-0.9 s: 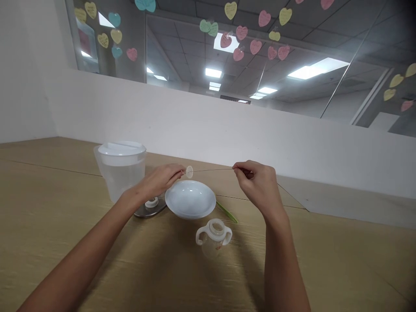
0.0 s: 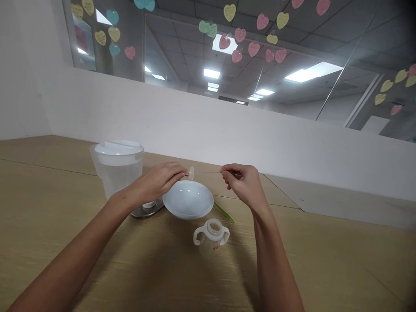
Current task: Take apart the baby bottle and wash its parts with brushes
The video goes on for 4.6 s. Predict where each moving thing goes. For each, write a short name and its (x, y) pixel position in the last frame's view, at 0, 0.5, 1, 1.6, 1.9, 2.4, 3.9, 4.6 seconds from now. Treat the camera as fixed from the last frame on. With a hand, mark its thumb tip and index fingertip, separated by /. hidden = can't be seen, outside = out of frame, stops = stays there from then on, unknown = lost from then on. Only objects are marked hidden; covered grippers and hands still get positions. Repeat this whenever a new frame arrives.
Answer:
clear straw with round disc: (188, 174) (196, 178) (190, 177) (167, 161) (163, 164) (168, 170) (174, 172) (177, 177)
thin wire straw brush: (203, 172) (204, 174) (205, 175) (250, 157) (207, 165) (208, 167) (197, 173) (190, 177)
left hand: (187, 174)/(187, 180) (192, 182)/(193, 187) (187, 178)/(188, 185) (164, 166)/(165, 171) (160, 167)/(164, 164) (166, 172)/(171, 169) (170, 177)/(175, 177) (175, 180)/(179, 185)
right hand: (225, 174)/(220, 177) (206, 181)/(198, 186) (224, 174)/(221, 176) (274, 166)/(273, 166) (241, 168)/(236, 169) (242, 169)/(235, 172) (220, 173)/(216, 174) (208, 177)/(205, 179)

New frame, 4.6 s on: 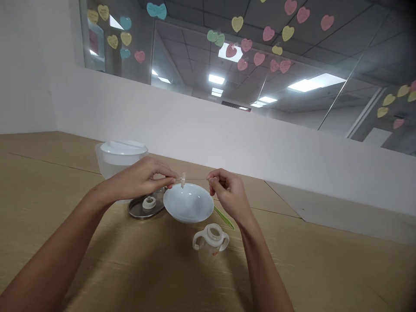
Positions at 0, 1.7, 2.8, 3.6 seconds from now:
clear straw with round disc: (181, 179) (172, 165) (186, 181) (204, 180)
thin wire straw brush: (194, 179) (319, 163) (199, 195) (196, 199)
left hand: (179, 182)/(182, 187) (162, 164)/(165, 170) (178, 183)/(178, 186) (198, 184)/(202, 184)
right hand: (211, 181)/(208, 183) (343, 191)/(347, 190) (216, 197)/(214, 197) (201, 179)/(201, 176)

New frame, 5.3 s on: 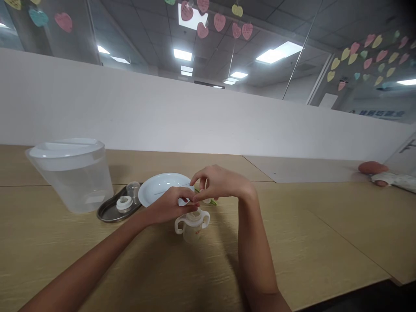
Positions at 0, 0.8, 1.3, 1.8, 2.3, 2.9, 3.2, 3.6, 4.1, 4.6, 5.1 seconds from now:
clear straw with round disc: (196, 198) (196, 208) (196, 214) stops
white screw collar with nipple: (124, 204) (124, 204) (124, 204) (124, 204) (124, 204) (122, 210) (122, 212) (119, 200) (154, 169) (164, 174) (169, 167)
left hand: (198, 208)/(200, 209) (147, 182)/(153, 172) (143, 179)/(148, 169) (148, 182)/(153, 175) (137, 180)/(137, 176) (127, 209)/(128, 203) (128, 211)/(129, 204) (118, 206)/(119, 200) (156, 180)/(151, 168) (171, 189)/(171, 163) (165, 172)/(171, 156)

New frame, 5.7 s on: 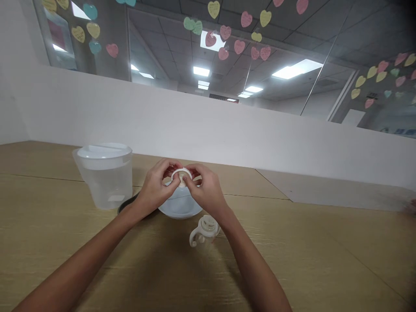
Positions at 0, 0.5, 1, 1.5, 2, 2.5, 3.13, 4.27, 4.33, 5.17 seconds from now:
white screw collar with nipple: (182, 177) (186, 173) (182, 171) (183, 173) (186, 176) (186, 176) (185, 174) (213, 212) (213, 213) (209, 218)
left hand: (179, 175)/(181, 170) (183, 173)/(186, 165) (178, 171)/(177, 169) (179, 170)/(186, 160) (186, 177)/(191, 163) (181, 176)/(189, 165) (184, 174)/(188, 166) (209, 237)/(212, 210) (210, 238)/(213, 211) unknown
right hand: (186, 178)/(182, 173) (188, 176)/(188, 170) (185, 174)/(182, 164) (186, 169)/(187, 170) (191, 168)/(194, 183) (197, 164)/(196, 182) (194, 165)/(193, 180) (217, 208)/(222, 210) (216, 211)/(221, 211) (204, 212)/(214, 214)

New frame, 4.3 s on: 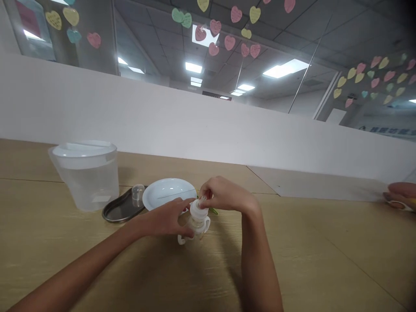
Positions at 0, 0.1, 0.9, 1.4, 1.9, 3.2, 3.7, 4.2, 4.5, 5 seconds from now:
clear dome bottle cap: (138, 194) (138, 194) (138, 194) (138, 194) (138, 194) (138, 194) (137, 189) (137, 186) (184, 181) (196, 202)
right hand: (203, 205)/(208, 207) (202, 208)/(207, 209) (191, 210)/(201, 211) (195, 206)/(192, 204) (196, 216)/(191, 203) (188, 221)/(190, 202) (191, 197)/(203, 186) (196, 192)/(206, 184) (197, 189)/(201, 177) (197, 205)/(194, 189)

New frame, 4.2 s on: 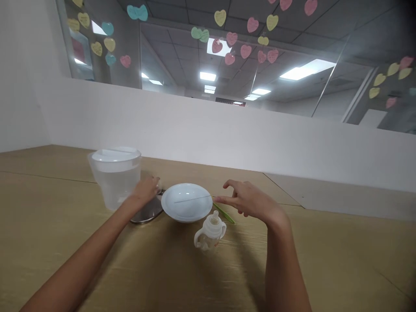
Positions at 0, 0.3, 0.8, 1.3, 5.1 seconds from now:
clear dome bottle cap: (158, 188) (205, 186) (216, 208) (214, 213) (231, 210)
left hand: (165, 187)/(165, 181) (203, 190)/(202, 169) (215, 214)/(213, 178) (215, 223)/(219, 190) unknown
right hand: (216, 198)/(224, 190) (218, 195)/(221, 182) (217, 211)/(213, 195) (217, 219)/(212, 203) (247, 188)/(237, 188)

